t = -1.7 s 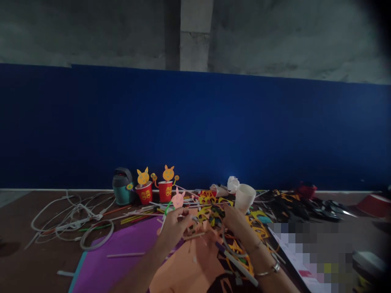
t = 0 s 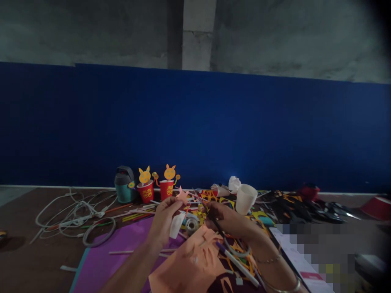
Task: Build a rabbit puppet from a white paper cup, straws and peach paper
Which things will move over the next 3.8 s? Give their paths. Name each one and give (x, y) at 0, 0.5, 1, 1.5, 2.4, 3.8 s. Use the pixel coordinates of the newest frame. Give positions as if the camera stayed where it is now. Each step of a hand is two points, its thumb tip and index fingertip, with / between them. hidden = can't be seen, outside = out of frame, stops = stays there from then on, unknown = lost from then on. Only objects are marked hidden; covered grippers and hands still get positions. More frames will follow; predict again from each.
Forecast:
black-handled scissors: (209, 210) (192, 214) (192, 215) (192, 214) (197, 208) (194, 215)
right hand: (206, 224)/(204, 214) (185, 226)/(187, 219) (184, 225)/(185, 216) (183, 226)/(186, 218) (190, 218)/(192, 209) (186, 232)/(187, 224)

